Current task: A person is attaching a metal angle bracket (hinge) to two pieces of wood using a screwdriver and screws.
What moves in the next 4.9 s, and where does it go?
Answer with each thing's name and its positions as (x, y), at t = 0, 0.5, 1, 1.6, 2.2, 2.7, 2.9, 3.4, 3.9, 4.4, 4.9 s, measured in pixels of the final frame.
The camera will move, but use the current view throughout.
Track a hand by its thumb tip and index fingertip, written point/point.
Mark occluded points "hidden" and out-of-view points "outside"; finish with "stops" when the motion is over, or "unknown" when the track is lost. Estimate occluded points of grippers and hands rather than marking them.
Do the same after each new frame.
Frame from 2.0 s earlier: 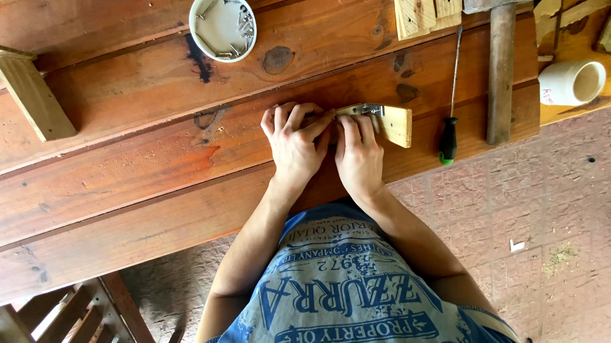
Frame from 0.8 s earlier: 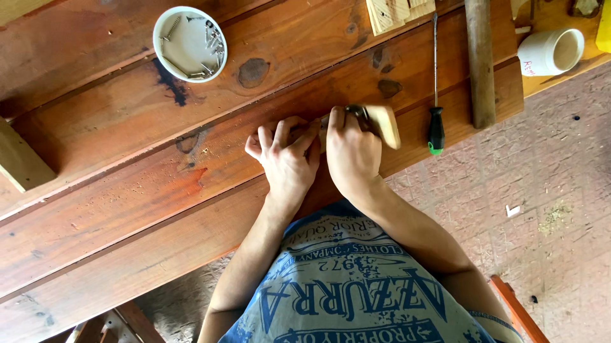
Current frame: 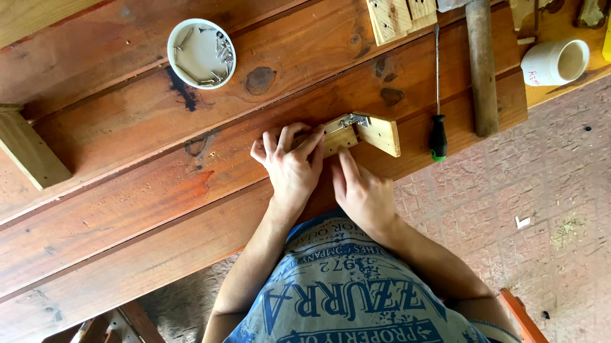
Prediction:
L-shaped wooden assembly with metal bracket: (357, 126) (358, 126) (357, 125) (354, 129) (357, 128) (357, 130) (360, 133) (363, 143) (363, 124) (353, 84) (343, 93)
screwdriver with black and green handle: (438, 103) (438, 103) (438, 103) (438, 103) (438, 103) (438, 103) (438, 103) (438, 103) (438, 103) (449, 95) (444, 132)
left hand: (318, 140)/(324, 133) (316, 139)/(324, 131) (320, 137)/(323, 134) (319, 137)/(325, 120) (322, 137)/(327, 124) (320, 138)/(326, 126) (322, 140)/(329, 128) (349, 140)/(344, 140) (342, 127)/(342, 131) (330, 101)/(328, 91) (320, 109)/(318, 94)
right hand: (336, 165)/(336, 148) (347, 156)/(343, 125) (337, 167)/(337, 144) (351, 128)/(355, 115) (353, 156)/(380, 101) (350, 150)/(352, 105) (354, 153)/(353, 124) (367, 159)/(364, 130) (395, 128)/(406, 103) (430, 117)/(455, 96) (438, 167)/(455, 146)

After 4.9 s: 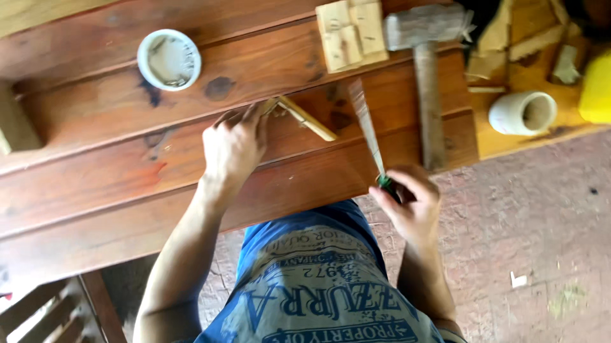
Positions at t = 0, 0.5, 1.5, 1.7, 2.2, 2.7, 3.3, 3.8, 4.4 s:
L-shaped wooden assembly with metal bracket: (284, 108) (273, 106) (271, 105) (268, 106) (268, 105) (270, 105) (270, 105) (274, 109) (275, 110)
screwdriver with black and green handle: (376, 157) (310, 169) (304, 166) (305, 166) (307, 163) (309, 163) stops
left hand: (262, 118)/(261, 105) (253, 116)/(253, 100) stops
right hand: (367, 189)/(385, 171) (328, 185)/(324, 174) (325, 184)/(319, 168) (329, 178)/(320, 169) (326, 179)/(324, 168) (329, 176)/(325, 166) (340, 171)/(332, 183) (336, 176)/(329, 165) (331, 177)/(321, 163)

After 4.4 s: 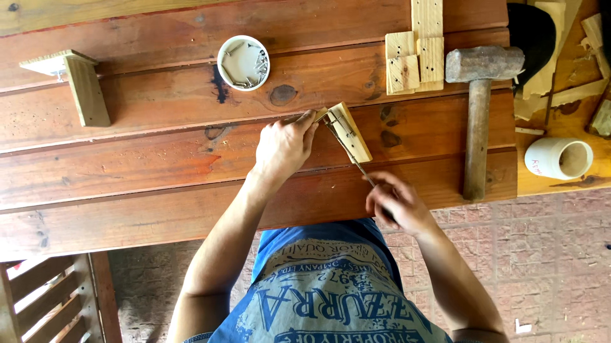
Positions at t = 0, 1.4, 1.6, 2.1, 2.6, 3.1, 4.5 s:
screwdriver with black and green handle: (364, 171) (370, 166) (371, 164) (368, 167) (387, 188) (407, 160) (409, 161)
right hand: (374, 191)/(364, 176) (374, 188)/(382, 170) (379, 183)/(377, 175) (380, 185)/(375, 174) (392, 210)/(396, 202) (400, 167)/(413, 159) (331, 128)/(342, 120)

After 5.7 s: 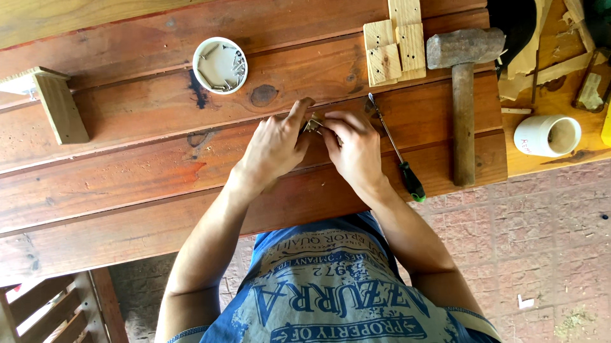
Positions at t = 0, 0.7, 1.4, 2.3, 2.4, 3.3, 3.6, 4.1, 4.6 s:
L-shaped wooden assembly with metal bracket: (312, 127) (296, 158) (290, 161) (293, 161) (291, 162) (295, 152) (295, 155) stops
left hand: (302, 135)/(310, 101) (281, 154)/(286, 128) (300, 168)/(294, 149) (291, 163)/(288, 134) (284, 163)/(288, 133) (300, 164)/(289, 130) (302, 161)/(294, 125) (302, 165)/(289, 134) (301, 166)/(296, 141)
right hand: (323, 128)/(321, 127) (310, 142)/(309, 140) (311, 149)/(307, 142) (301, 145)/(299, 144) (302, 144)/(300, 144) (306, 142)/(302, 143) (306, 144)/(301, 144) (303, 148)/(300, 150) (308, 161)/(305, 149)

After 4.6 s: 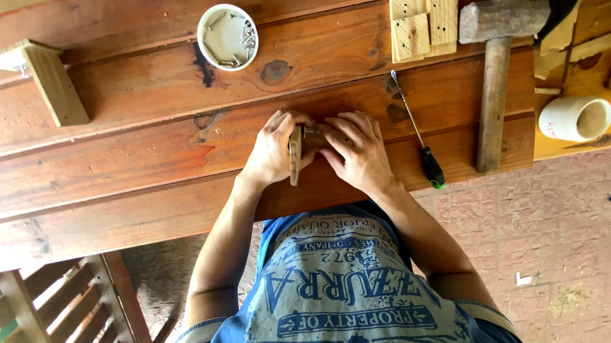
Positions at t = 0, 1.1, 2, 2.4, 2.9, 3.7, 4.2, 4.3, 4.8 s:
L-shaped wooden assembly with metal bracket: (305, 142) (310, 140) (308, 141) (307, 141) (296, 149) (300, 165) hidden hidden hidden
screwdriver with black and green handle: (419, 136) (403, 156) (351, 143) (340, 148) (323, 158) (325, 165) hidden hidden hidden
left hand: (315, 151)/(311, 125) (319, 145)/(310, 125) (318, 145)/(308, 126) (317, 145)/(307, 126) (316, 173)/(283, 102) (331, 162)/(336, 141) (305, 162)/(321, 141) (306, 160)/(322, 144) (276, 137)/(288, 137)
right hand: (322, 146)/(320, 132) (433, 169)/(471, 142) (360, 159)/(389, 120) (339, 173)/(361, 130) (306, 175)/(317, 135) (299, 214)/(295, 132) (229, 242)/(239, 125) (225, 246)/(246, 130) (225, 234)/(249, 123)

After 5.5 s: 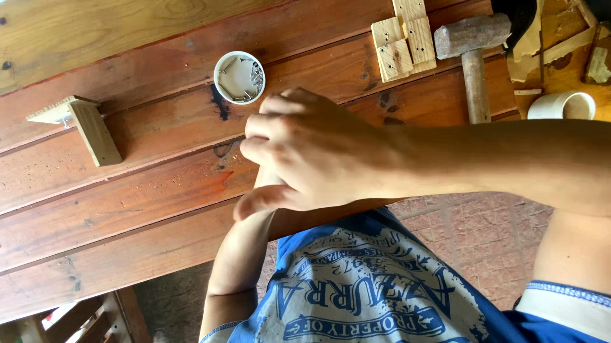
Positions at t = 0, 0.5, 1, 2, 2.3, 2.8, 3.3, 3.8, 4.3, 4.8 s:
screwdriver with black and green handle: hidden hidden hidden hidden (304, 159) (327, 155) (322, 150) (317, 144) (313, 139) hidden
left hand: (308, 167)/(321, 173) (291, 170)/(298, 177) (328, 166)/(319, 175) (330, 158)/(304, 171) (313, 164)/(298, 169) (314, 189)/(337, 146) (340, 154)/(305, 169) (320, 143)/(308, 160) (321, 154)/(317, 157) (320, 153)/(315, 155)
right hand: (244, 224)/(273, 161) (322, 163)/(319, 157) (315, 193)/(317, 133) (340, 177)/(300, 137) (309, 153)/(322, 142) (294, 196)/(356, 141) (233, 209)/(205, 106) (258, 209)/(201, 125) (337, 154)/(331, 157) (329, 141)/(317, 135)

